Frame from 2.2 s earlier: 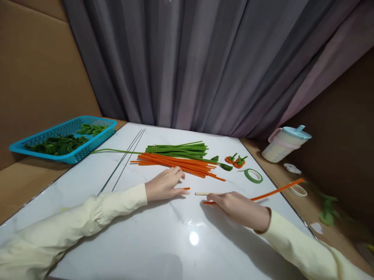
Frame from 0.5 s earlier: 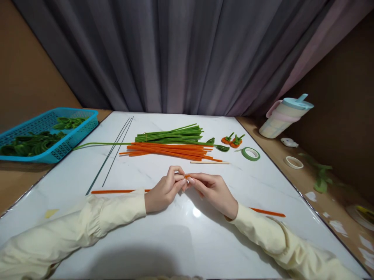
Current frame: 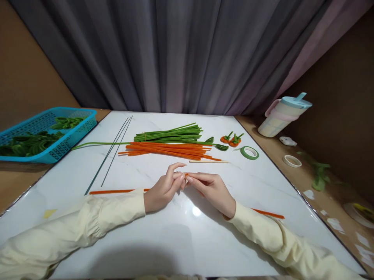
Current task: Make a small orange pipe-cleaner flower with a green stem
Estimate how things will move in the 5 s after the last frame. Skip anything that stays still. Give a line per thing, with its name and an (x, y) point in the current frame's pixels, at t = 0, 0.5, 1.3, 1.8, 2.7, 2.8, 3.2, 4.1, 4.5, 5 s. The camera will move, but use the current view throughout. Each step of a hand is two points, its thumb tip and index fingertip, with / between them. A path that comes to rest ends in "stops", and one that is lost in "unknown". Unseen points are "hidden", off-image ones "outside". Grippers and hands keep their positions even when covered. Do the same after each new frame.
orange pipe cleaner: (131, 191) (131, 190) (132, 190) (134, 190) (133, 189) (133, 189) (134, 190) (133, 191) (133, 192) (118, 194)
orange pipe cleaner: (257, 210) (262, 213) (188, 181) (238, 202) (236, 202) (236, 201) (236, 200) (246, 208) (248, 209) (249, 209)
left hand: (183, 177)/(185, 166) (182, 179)/(186, 168) (182, 182)/(187, 171) (183, 180)/(186, 169) (184, 181)/(187, 169) (184, 181)/(188, 169) (185, 178)/(187, 167) (182, 178)/(185, 169) (185, 179)/(187, 170) (185, 173)/(183, 188)
right hand: (188, 177)/(181, 180) (188, 178)/(184, 189) (189, 182)/(181, 179) (191, 186)/(181, 176) (191, 186)/(180, 175) (191, 186)/(182, 174) (192, 187)/(180, 174) (191, 184)/(186, 185) stops

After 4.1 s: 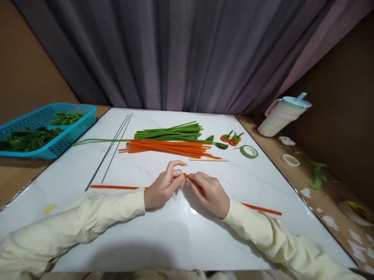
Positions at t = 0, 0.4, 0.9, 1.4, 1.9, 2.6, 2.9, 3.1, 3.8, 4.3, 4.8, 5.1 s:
orange pipe cleaner: (134, 187) (134, 188) (120, 190) (119, 190) (119, 191) (120, 191) stops
left hand: (183, 175)/(186, 167) (186, 176)/(187, 167) (186, 170)/(184, 185) (189, 176)/(182, 187) (189, 178)/(183, 188) (188, 178)/(186, 187) (188, 178)/(187, 188) (187, 179)/(187, 188) (186, 179)/(185, 187) (186, 180)/(184, 187) stops

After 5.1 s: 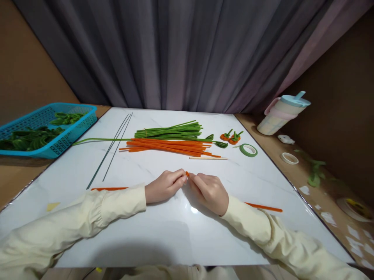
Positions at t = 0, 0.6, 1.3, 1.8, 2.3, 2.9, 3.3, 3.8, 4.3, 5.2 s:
orange pipe cleaner: (124, 188) (127, 188) (133, 185) (137, 183) (137, 183) stops
orange pipe cleaner: (249, 204) (250, 205) (251, 206) (252, 207) (253, 207) (253, 207) (253, 208) (254, 207) (255, 207) (257, 209)
right hand: (192, 180)/(190, 182) (191, 181)/(189, 183) (191, 181)/(188, 181) (194, 183)/(187, 181) (193, 183)/(187, 180) (193, 182)/(187, 179) (192, 181)/(187, 179) (192, 181)/(185, 175) stops

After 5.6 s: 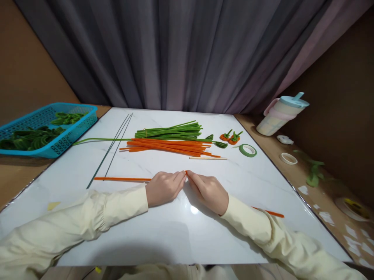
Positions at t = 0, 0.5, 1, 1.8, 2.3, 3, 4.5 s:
orange pipe cleaner: (257, 208) (256, 207) (256, 208) (255, 206) (282, 217) (235, 187) (235, 186)
right hand: (192, 180)/(186, 174) (192, 179)/(186, 174) (192, 180)/(187, 179) (191, 178)/(185, 170) (191, 179)/(187, 172) (193, 182)/(190, 179) (194, 183)/(192, 186)

